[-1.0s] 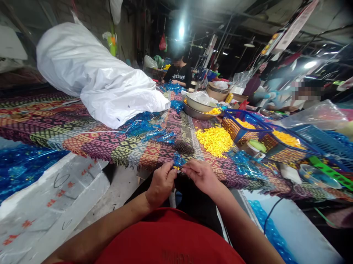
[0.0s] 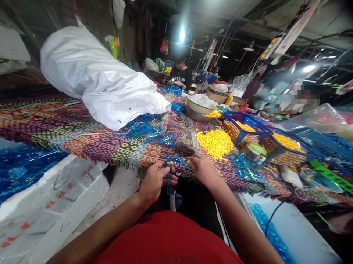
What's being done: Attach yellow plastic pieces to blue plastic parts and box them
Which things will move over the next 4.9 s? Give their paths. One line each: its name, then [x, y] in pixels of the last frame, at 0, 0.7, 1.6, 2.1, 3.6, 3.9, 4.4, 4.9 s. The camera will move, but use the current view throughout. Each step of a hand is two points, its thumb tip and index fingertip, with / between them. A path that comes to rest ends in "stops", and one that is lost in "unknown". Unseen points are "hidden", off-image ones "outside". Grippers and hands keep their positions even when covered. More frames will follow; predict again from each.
translucent blue plastic shell: [169, 176] [173, 170] [180, 170] [178, 171] [179, 166] [179, 166] [177, 170] [170, 165]
translucent blue plastic cover half: hidden [182, 169] [183, 168] [180, 170] [181, 166] [180, 166] [178, 170] [172, 165]
left hand: [171, 168]/[173, 167] [177, 169]/[178, 160] [183, 174]/[188, 170] [178, 169]/[183, 165] [176, 175]/[178, 183] [178, 177]/[177, 186] [175, 170]/[175, 163] [174, 166]/[175, 162]
right hand: [189, 161]/[188, 161] [183, 162]/[180, 156] [182, 167]/[184, 171] [180, 166]/[183, 170] [181, 160]/[184, 165] [179, 163]/[180, 165] [175, 170]/[174, 167] [170, 174]/[168, 172]

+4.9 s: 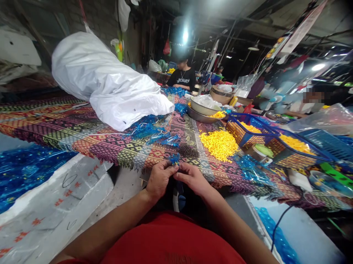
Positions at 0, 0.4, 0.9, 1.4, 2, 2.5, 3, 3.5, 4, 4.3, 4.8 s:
translucent blue plastic shell: [175, 166] [172, 162] [172, 163] [174, 162] [189, 168] [184, 173] [175, 165] [183, 172] [185, 171] [185, 175] [184, 176]
translucent blue plastic cover half: [176, 166] [173, 162] [173, 163] [175, 162] [190, 167] [186, 172] [175, 164] [183, 171] [186, 171] [186, 174] [185, 175]
left hand: [179, 167]/[180, 163] [178, 159]/[175, 154] [179, 158]/[177, 155] [181, 159]/[179, 154] [188, 182]/[187, 178] [182, 183]/[187, 180] [177, 167]/[175, 160] [184, 177]/[183, 174] [184, 177]/[184, 173] [185, 182]/[185, 180] [184, 184]/[183, 183]
right hand: [175, 175]/[172, 172] [174, 175]/[175, 182] [174, 174]/[176, 185] [177, 174]/[177, 186] [185, 173]/[184, 157] [184, 166]/[185, 164] [180, 172]/[177, 161] [184, 175]/[182, 168] [185, 173]/[184, 169] [184, 179]/[184, 174] [182, 179]/[183, 176]

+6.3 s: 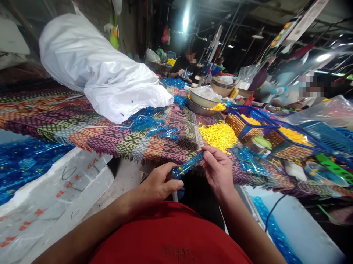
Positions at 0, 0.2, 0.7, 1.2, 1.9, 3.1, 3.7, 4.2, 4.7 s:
translucent blue plastic shell: [186, 166] [188, 168] [184, 167] [174, 157] [171, 164] [175, 160] [176, 159] [176, 158] [182, 162]
translucent blue plastic cover half: [188, 165] [189, 167] [185, 166] [175, 156] [172, 164] [175, 159] [177, 159] [176, 158] [183, 161]
left hand: [181, 181]/[182, 170] [181, 182]/[183, 178] [178, 179]/[177, 166] [183, 159]/[181, 150] [179, 161]/[176, 161] [174, 158]/[177, 171] [174, 159]/[176, 170] [178, 162]/[179, 164] [186, 172]/[185, 168]
right hand: [205, 153]/[204, 149] [206, 153]/[204, 150] [207, 156]/[206, 151] [182, 172]/[180, 175] [211, 155]/[211, 158] [180, 161]/[178, 166] [180, 163]/[178, 168] [190, 165]/[186, 166] [197, 163]/[197, 148]

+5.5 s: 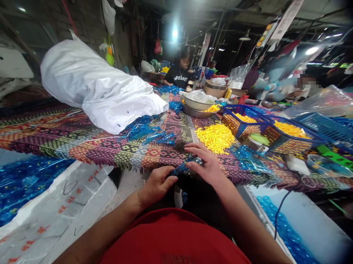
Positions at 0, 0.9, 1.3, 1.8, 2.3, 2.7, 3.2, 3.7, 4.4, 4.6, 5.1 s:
translucent blue plastic shell: [183, 167] [176, 168] [175, 164] [181, 167] [188, 168] [183, 169] hidden hidden hidden hidden hidden
translucent blue plastic cover half: [184, 166] [177, 167] [176, 163] [182, 166] [188, 167] [183, 169] hidden hidden hidden hidden hidden
left hand: [178, 177]/[179, 176] [174, 172]/[174, 168] [178, 168]/[175, 159] [184, 167]/[182, 165] [187, 172]/[184, 171] [181, 178]/[182, 177] unknown
right hand: [188, 161]/[185, 153] [181, 170]/[179, 164] [183, 169]/[181, 163] [191, 168]/[183, 156] [187, 171]/[186, 166] [189, 164]/[187, 161] [197, 151]/[196, 148] [189, 156]/[189, 152] [189, 157]/[188, 154] [189, 157]/[188, 155] [220, 150]/[220, 150]

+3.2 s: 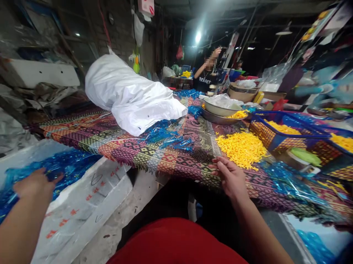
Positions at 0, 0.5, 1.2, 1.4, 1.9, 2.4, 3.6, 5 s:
translucent blue plastic shell: hidden hidden hidden [159, 133] [156, 131] [179, 170] [192, 187] [195, 181]
right hand: [218, 163]/[218, 159] [209, 166]/[208, 162] [208, 168]/[207, 165] [208, 167]/[207, 165] [247, 164]/[247, 164] [234, 161]/[229, 160] [241, 172]/[239, 173] [203, 179]/[198, 179]

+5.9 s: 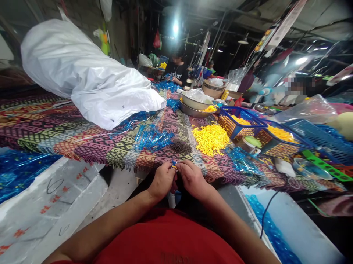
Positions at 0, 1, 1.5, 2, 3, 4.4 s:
translucent blue plastic shell: [173, 169] [166, 173] [168, 175] [168, 176] [175, 167] [177, 169]
left hand: [176, 169]/[176, 173] [170, 166]/[170, 170] [172, 167]/[172, 171] [172, 167]/[173, 172] [177, 169]/[178, 173] [178, 173]/[178, 178]
right hand: [180, 171]/[173, 167] [192, 153]/[189, 154] [192, 154]/[190, 156] [195, 154]/[195, 158] [180, 166]/[181, 169] [184, 168]/[180, 169]

